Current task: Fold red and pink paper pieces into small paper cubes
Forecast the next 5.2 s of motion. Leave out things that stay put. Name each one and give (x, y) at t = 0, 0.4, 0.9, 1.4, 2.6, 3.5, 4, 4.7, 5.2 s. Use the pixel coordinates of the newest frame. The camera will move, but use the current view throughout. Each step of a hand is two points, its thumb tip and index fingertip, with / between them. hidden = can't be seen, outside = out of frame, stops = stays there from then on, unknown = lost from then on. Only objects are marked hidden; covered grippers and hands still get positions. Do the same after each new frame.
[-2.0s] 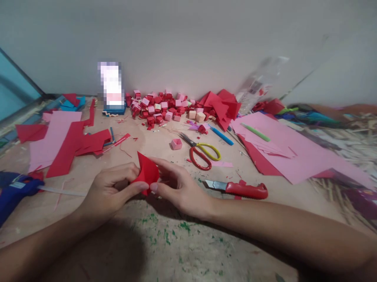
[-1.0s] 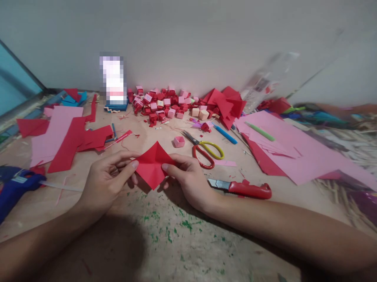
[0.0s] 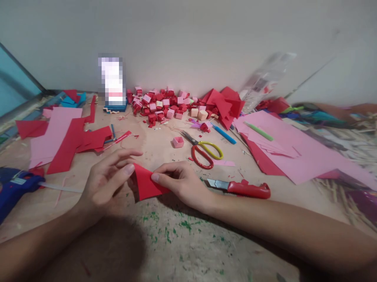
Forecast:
small red paper square: (147, 183) (145, 184) (140, 178) (143, 167) (154, 161) (153, 168) (153, 168) (152, 171) (155, 171)
left hand: (134, 164)/(141, 156) (141, 165)/(142, 174) (134, 159)/(134, 167) (141, 163)/(143, 170) (143, 164)/(139, 156) (152, 183)/(153, 170) (148, 176)/(148, 169) (145, 175)/(144, 158) (155, 184)/(150, 173)
right hand: (150, 176)/(149, 184) (149, 177)/(148, 190) (149, 174)/(148, 189) (154, 166)/(152, 184) (160, 158)/(150, 163) (157, 161)/(150, 169) (159, 160)/(155, 174) (152, 171)/(155, 179) (157, 163)/(158, 177)

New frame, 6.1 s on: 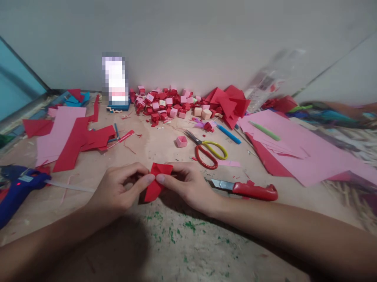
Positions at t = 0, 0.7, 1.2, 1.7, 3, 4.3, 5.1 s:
small red paper square: (157, 181) (156, 187) (155, 187) (154, 190) (150, 176) (153, 167) (153, 166)
left hand: (154, 176)/(152, 184) (154, 176)/(156, 183) (154, 176)/(156, 183) (154, 175)/(157, 182) (145, 165)/(147, 171) (149, 167)/(143, 185) (149, 166)/(144, 183)
right hand: (155, 176)/(156, 184) (151, 181)/(153, 190) (149, 183)/(151, 190) (155, 171)/(169, 191) (148, 185)/(159, 201) (152, 180)/(161, 196) (152, 181)/(158, 197)

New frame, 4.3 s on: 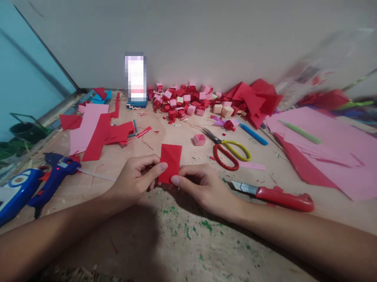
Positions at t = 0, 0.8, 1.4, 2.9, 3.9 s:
small red paper square: (170, 164) (170, 164) (174, 172) (174, 166) (180, 167)
left hand: (166, 164)/(159, 181) (165, 163)/(160, 179) (170, 173)/(163, 188) (179, 190)/(168, 191) (160, 167)/(156, 172)
right hand: (169, 177)/(177, 193) (169, 178)/(174, 194) (174, 168)/(190, 191) (168, 179)/(166, 165) (179, 165)/(178, 169)

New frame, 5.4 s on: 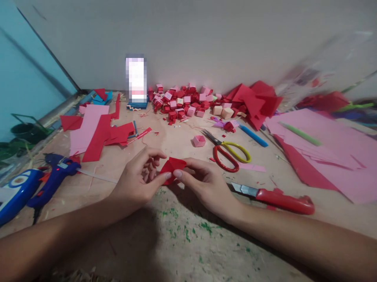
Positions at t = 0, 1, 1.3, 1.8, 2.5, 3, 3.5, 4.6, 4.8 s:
small red paper square: (173, 168) (169, 178) (169, 177) (169, 177) (170, 178) stops
left hand: (168, 172)/(165, 160) (168, 170)/(169, 175) (166, 168)/(165, 172) (166, 166)/(164, 179) (168, 168)/(165, 178) (169, 169)/(174, 173) (169, 167)/(173, 173) stops
right hand: (173, 171)/(171, 173) (169, 175)/(170, 180) (170, 172)/(170, 183) (169, 175)/(168, 179) (169, 173)/(168, 183) (170, 174)/(169, 185) (171, 173)/(163, 182) (172, 170)/(169, 179) (172, 170)/(170, 178)

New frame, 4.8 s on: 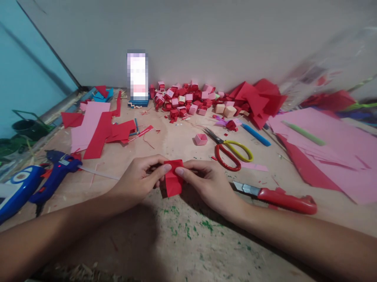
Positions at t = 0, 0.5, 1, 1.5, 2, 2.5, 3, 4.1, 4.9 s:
small red paper square: (173, 178) (174, 181) (175, 190) (172, 182) (163, 177) (175, 168) (175, 170) (172, 174) (176, 180)
left hand: (171, 166)/(173, 173) (171, 168)/(173, 176) (172, 175)/(171, 184) (168, 169)/(170, 178) (159, 160)/(160, 168) (171, 177)/(174, 180) (169, 165)/(166, 175) (170, 167)/(166, 183) (172, 172)/(168, 186)
right hand: (174, 168)/(172, 177) (177, 167)/(176, 176) (179, 171)/(182, 184) (175, 172)/(175, 182) (170, 178)/(170, 191) (176, 171)/(182, 188) (176, 169)/(184, 186) (179, 162)/(181, 182) (179, 168)/(182, 184)

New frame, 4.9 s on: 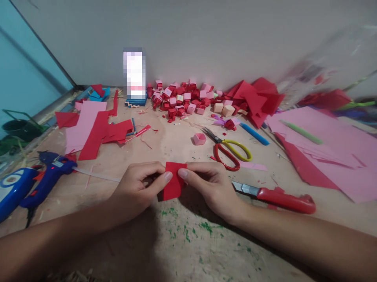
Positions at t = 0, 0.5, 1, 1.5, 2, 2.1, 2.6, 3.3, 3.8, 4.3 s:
small red paper square: (174, 181) (161, 181) (162, 173) (177, 166) (175, 167) (175, 166) (176, 165) (168, 169) (158, 159) (159, 158)
left hand: (170, 173)/(166, 187) (158, 161)/(160, 169) (155, 157)/(154, 162) (174, 178)/(172, 160) (180, 180)/(173, 164) (179, 179)/(173, 163) (166, 162)/(167, 162) (168, 166)/(164, 165) (162, 158)/(154, 153) (165, 159)/(157, 148)
right hand: (177, 169)/(180, 185) (167, 184)/(172, 200) (174, 168)/(175, 175) (180, 159)/(180, 159) (173, 169)/(166, 167) (172, 172)/(166, 168) (178, 164)/(173, 163) (173, 171)/(165, 167) (177, 173)/(168, 160) (171, 178)/(166, 162)

